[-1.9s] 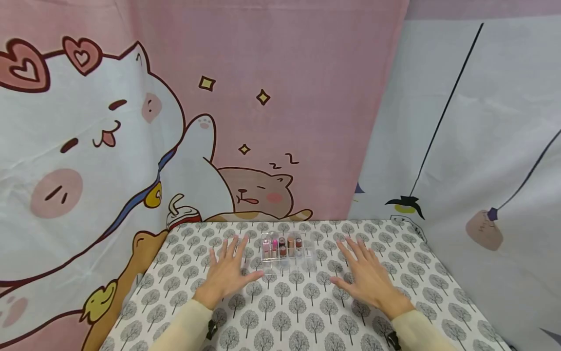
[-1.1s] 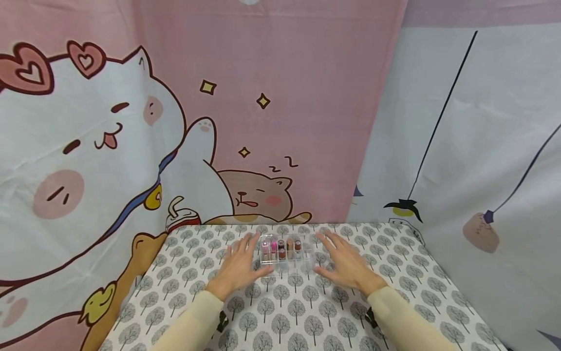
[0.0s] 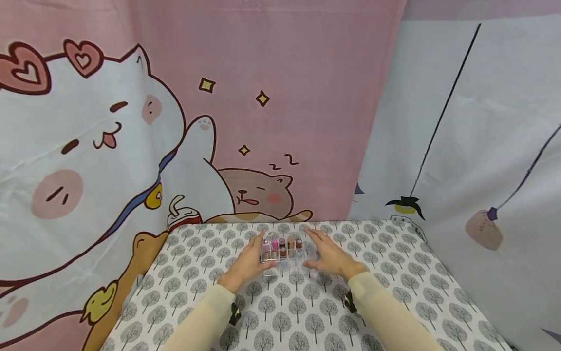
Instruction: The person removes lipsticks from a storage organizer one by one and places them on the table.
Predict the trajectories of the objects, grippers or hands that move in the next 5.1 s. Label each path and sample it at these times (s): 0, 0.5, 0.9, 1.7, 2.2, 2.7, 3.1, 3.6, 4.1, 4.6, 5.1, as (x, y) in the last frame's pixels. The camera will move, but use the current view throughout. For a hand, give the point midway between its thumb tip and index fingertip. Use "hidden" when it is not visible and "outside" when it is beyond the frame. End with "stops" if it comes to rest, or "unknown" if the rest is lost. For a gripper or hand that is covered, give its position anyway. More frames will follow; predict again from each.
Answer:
clear plastic lipstick organizer: (285, 252) (287, 253) (290, 256) (292, 268) (293, 272) (295, 276) stops
dark red lipstick: (283, 253) (285, 257) (287, 260) (289, 271) (289, 275) stops
peach lipstick with clear cap: (275, 253) (277, 258) (278, 261) (280, 272) (281, 276) stops
pink lipstick with clear cap: (267, 253) (269, 258) (269, 261) (271, 272) (271, 276) stops
left hand: (276, 247) (278, 251) (279, 256) (281, 266) (282, 270) (283, 272) (282, 274) (284, 271) (294, 271) (299, 276) (300, 279)
right hand: (311, 245) (313, 250) (316, 254) (319, 266) (320, 270) stops

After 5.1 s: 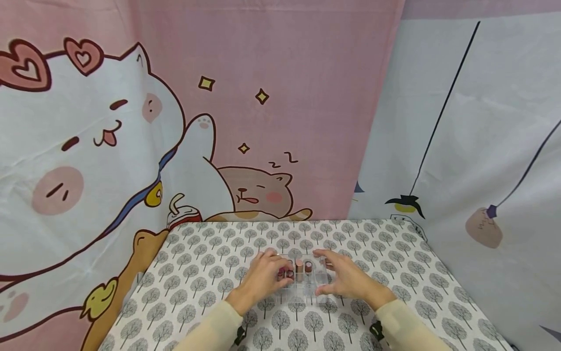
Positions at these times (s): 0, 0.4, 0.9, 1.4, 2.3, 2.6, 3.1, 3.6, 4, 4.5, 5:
dark red lipstick: (290, 274) (290, 274) (290, 271) (289, 268) (282, 255) (276, 248) (263, 239) (253, 242) (253, 250) (252, 253) (252, 255)
left hand: (299, 277) (299, 276) (299, 274) (298, 268) (290, 255) (284, 249) (271, 240) (262, 242) (261, 250) (261, 253) (261, 256)

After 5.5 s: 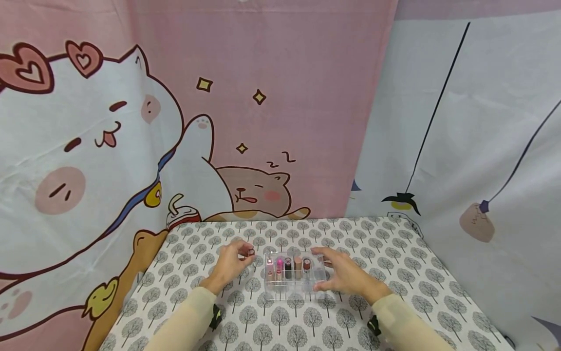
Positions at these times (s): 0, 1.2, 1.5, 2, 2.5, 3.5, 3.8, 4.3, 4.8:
left hand: (260, 254) (268, 248) (277, 254) (282, 262) (287, 271) stops

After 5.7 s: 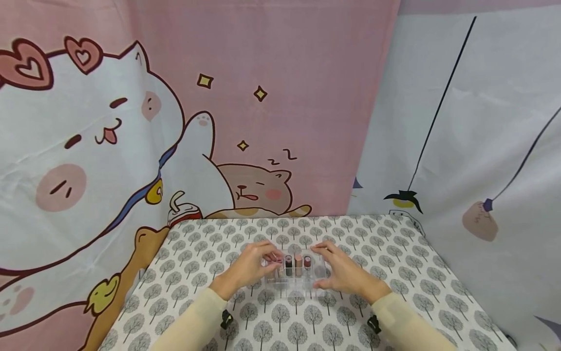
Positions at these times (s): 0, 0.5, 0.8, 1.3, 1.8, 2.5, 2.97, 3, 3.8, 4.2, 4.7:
peach lipstick with clear cap: (278, 265) (279, 263) (278, 260) (274, 252) (264, 247) (247, 246) (240, 248) (240, 248) (241, 253) stops
left hand: (288, 263) (287, 258) (287, 256) (282, 248) (271, 242) (253, 242) (246, 244) (246, 244) (247, 251) stops

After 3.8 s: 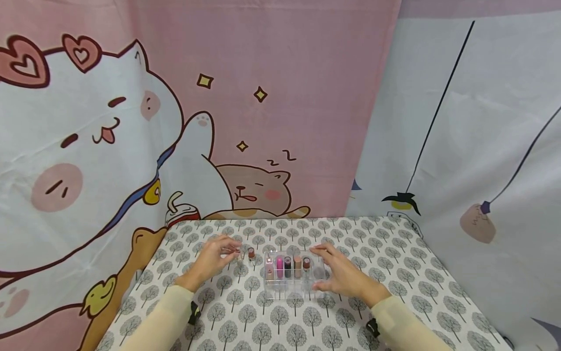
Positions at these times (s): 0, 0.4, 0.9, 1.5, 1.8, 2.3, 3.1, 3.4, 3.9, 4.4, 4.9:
left hand: (245, 252) (248, 252) (248, 252) (247, 251) (248, 251) (250, 248) (268, 256) (272, 262) (278, 269) stops

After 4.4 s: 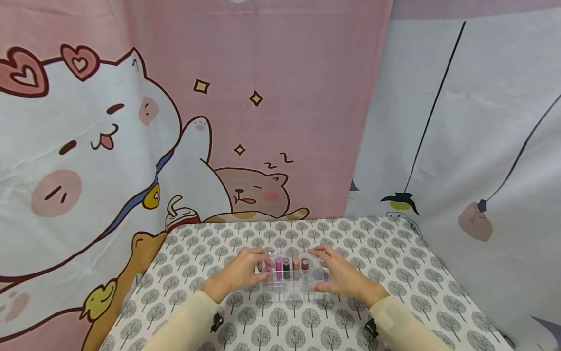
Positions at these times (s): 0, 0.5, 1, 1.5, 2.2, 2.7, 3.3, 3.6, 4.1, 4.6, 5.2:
pink lipstick with clear cap: (266, 271) (267, 270) (266, 270) (266, 269) (266, 266) (264, 261) (252, 252) (245, 251) (238, 254) (234, 257) (231, 259)
left hand: (278, 273) (278, 274) (278, 273) (277, 269) (274, 261) (267, 255) (256, 246) (250, 248) (244, 252) (239, 254) (237, 255)

